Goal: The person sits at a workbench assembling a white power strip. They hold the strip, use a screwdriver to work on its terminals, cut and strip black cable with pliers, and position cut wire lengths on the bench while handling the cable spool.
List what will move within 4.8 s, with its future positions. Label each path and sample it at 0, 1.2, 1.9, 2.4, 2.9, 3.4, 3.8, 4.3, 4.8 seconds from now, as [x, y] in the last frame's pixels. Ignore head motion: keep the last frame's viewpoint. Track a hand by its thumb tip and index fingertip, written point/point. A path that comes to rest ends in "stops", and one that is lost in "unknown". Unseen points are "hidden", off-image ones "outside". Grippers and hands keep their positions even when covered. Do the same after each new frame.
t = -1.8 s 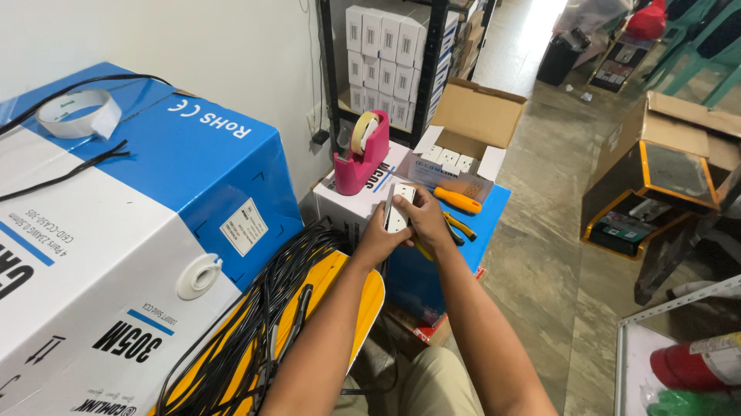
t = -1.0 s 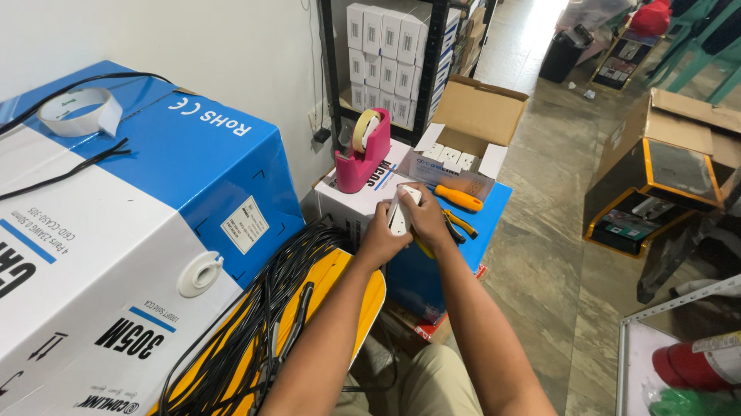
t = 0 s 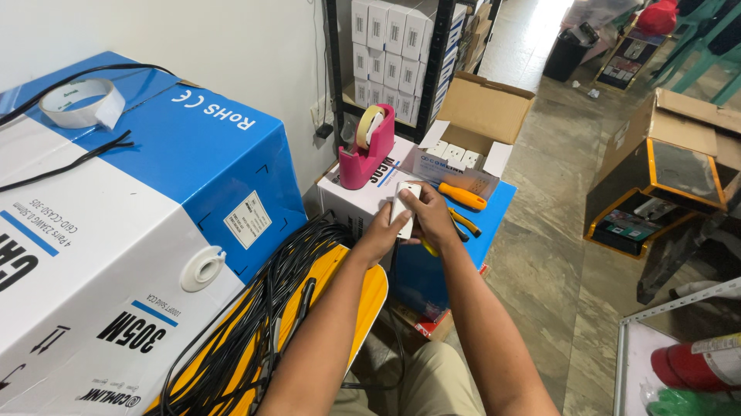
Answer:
white power strip: [405, 209] [402, 205] [391, 214] [385, 209] [386, 208] [391, 209] [398, 209] stops
left hand: [407, 212]/[408, 202] [411, 228]/[407, 201] [401, 200]/[400, 199] [392, 196]/[389, 196] [393, 195]/[390, 192] [398, 202]/[394, 193] [408, 208]/[397, 185] [408, 211]/[396, 187] [403, 206]/[398, 189]
right hand: [405, 192]/[402, 187] [411, 188]/[404, 194] [405, 194]/[398, 196] [473, 152]/[462, 156] [456, 227]/[457, 208] [449, 230]/[443, 228] [417, 219]/[421, 214] [410, 202]/[413, 197] [401, 203]/[411, 197]

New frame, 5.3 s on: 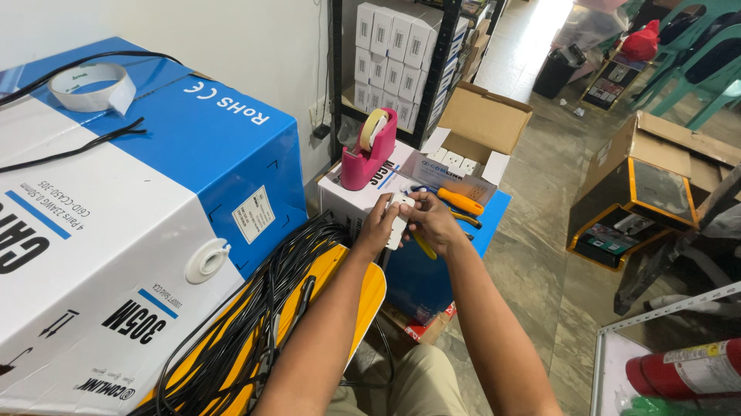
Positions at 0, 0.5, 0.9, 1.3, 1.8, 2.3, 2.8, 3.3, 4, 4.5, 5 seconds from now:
white power strip: [398, 221] [394, 218] [389, 215] [389, 213] [387, 211] [384, 210] [384, 211] [388, 209] stops
orange-handled screwdriver: [453, 198] [446, 195] [448, 198] [451, 200] [482, 194] [481, 214] [477, 217] [475, 229] [477, 229] [464, 241] [454, 240]
left hand: [397, 204]/[402, 198] [392, 198]/[398, 198] [385, 195]/[394, 196] [386, 193]/[392, 192] [385, 192]/[391, 189] [382, 193]/[385, 188] [383, 192]/[386, 187] [390, 198]/[386, 184] [394, 200]/[391, 188] [399, 201]/[392, 189] [398, 199]/[385, 188]
right hand: [404, 205]/[408, 198] [443, 193]/[449, 190] [455, 208]/[461, 197] [460, 207]/[469, 201] [497, 194]/[504, 187] [507, 211]/[516, 207] [501, 214]/[512, 211] [491, 229]/[506, 229] [494, 229]/[511, 226] [473, 244]/[496, 237] [466, 259]/[496, 240]

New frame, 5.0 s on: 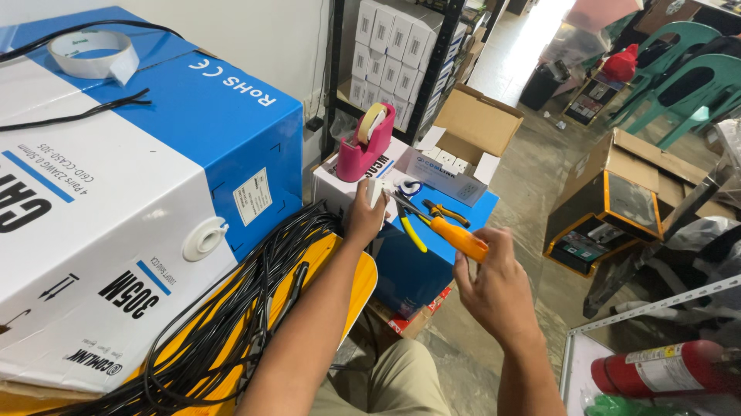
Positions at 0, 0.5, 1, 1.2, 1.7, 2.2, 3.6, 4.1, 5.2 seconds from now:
orange-handled screwdriver: [448, 232] [445, 223] [446, 220] [447, 220] [446, 219] [447, 225] [444, 215] [445, 213] [441, 206]
right hand: [455, 253]/[484, 237] [458, 231]/[478, 229] [454, 230]/[481, 230] [455, 235]/[483, 229] [452, 229]/[481, 229] [453, 235]/[478, 220] [459, 222]/[482, 226] [455, 217]/[483, 218] [444, 214]/[470, 206]

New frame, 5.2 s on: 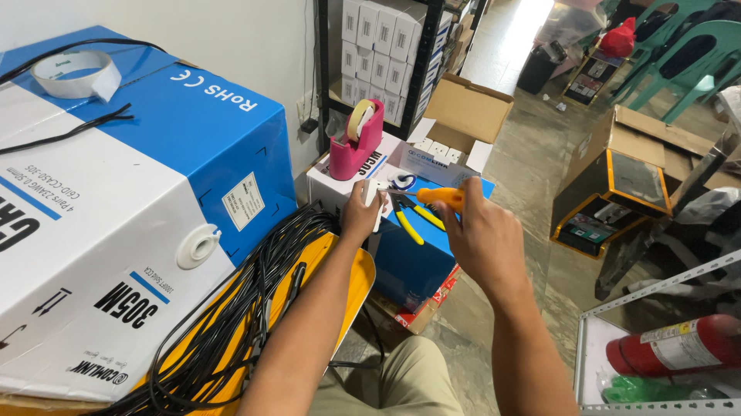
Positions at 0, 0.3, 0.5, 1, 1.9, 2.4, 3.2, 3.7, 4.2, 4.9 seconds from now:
white power strip: [375, 201] [374, 202] [376, 202] [376, 202] [372, 199] [372, 195] [374, 196] [385, 197] [385, 191] [388, 190]
left hand: [383, 193]/[376, 186] [382, 191]/[374, 186] [384, 194]/[374, 187] [384, 193]/[375, 187] [378, 197]/[367, 179] [379, 193]/[366, 175] [380, 192]/[368, 174] [379, 191]/[384, 176] stops
right hand: [438, 204]/[464, 194] [440, 206]/[463, 183] [436, 207]/[458, 190] [439, 200]/[466, 189] [456, 200]/[465, 189] [428, 220]/[436, 214] [429, 203]/[427, 198] [422, 213]/[422, 208] [406, 202]/[402, 203] [389, 210]/[394, 209]

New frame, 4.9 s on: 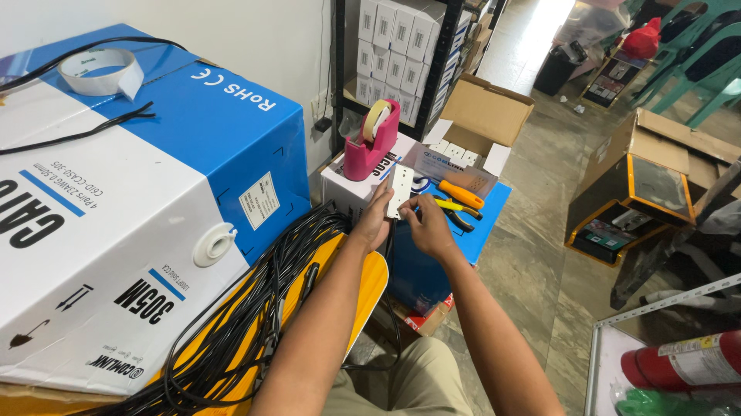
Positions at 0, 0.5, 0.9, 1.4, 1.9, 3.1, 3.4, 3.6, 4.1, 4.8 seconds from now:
white power strip: [401, 192] [403, 192] [398, 189] [392, 186] [384, 183] [390, 183] [391, 183] [391, 183] [391, 183] [382, 182]
orange-handled screwdriver: [453, 191] [453, 191] [447, 186] [458, 183] [499, 203] [476, 214] [482, 214] [483, 214] [488, 215] [454, 227]
left hand: [391, 190]/[396, 173] [398, 209]/[398, 175] [395, 204]/[392, 174] [388, 202]/[386, 170] [382, 199]/[376, 166] [384, 202]/[378, 166] [384, 201]/[379, 165] [385, 202]/[380, 164] [388, 201]/[382, 161] [381, 190]/[374, 162]
right hand: [402, 211]/[406, 210] [403, 212]/[411, 210] [433, 188]/[444, 191] [474, 192]/[481, 180] [542, 197]/[544, 197] [510, 210]/[516, 209] [521, 206]/[523, 208] [522, 206]/[523, 208] [528, 206]/[528, 209] [462, 228]/[486, 224]

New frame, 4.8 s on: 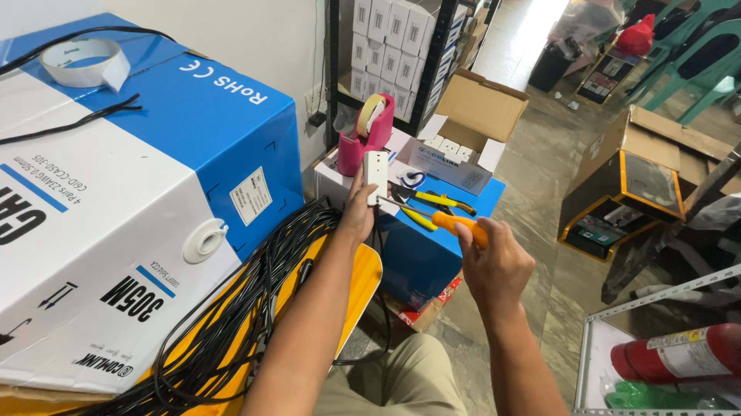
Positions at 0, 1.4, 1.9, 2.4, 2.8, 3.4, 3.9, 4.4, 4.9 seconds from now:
left hand: [375, 186]/[368, 157] [367, 173]/[377, 167] [365, 172]/[374, 163] [369, 174]/[376, 163] [368, 174]/[375, 163] [365, 173]/[374, 166] stops
right hand: [456, 224]/[480, 220] [461, 243]/[491, 241] [452, 247]/[480, 223] [450, 250]/[467, 231] [451, 248]/[465, 228] [450, 246]/[478, 244] [454, 239]/[479, 244] [447, 240]/[472, 223] [444, 240]/[466, 219]

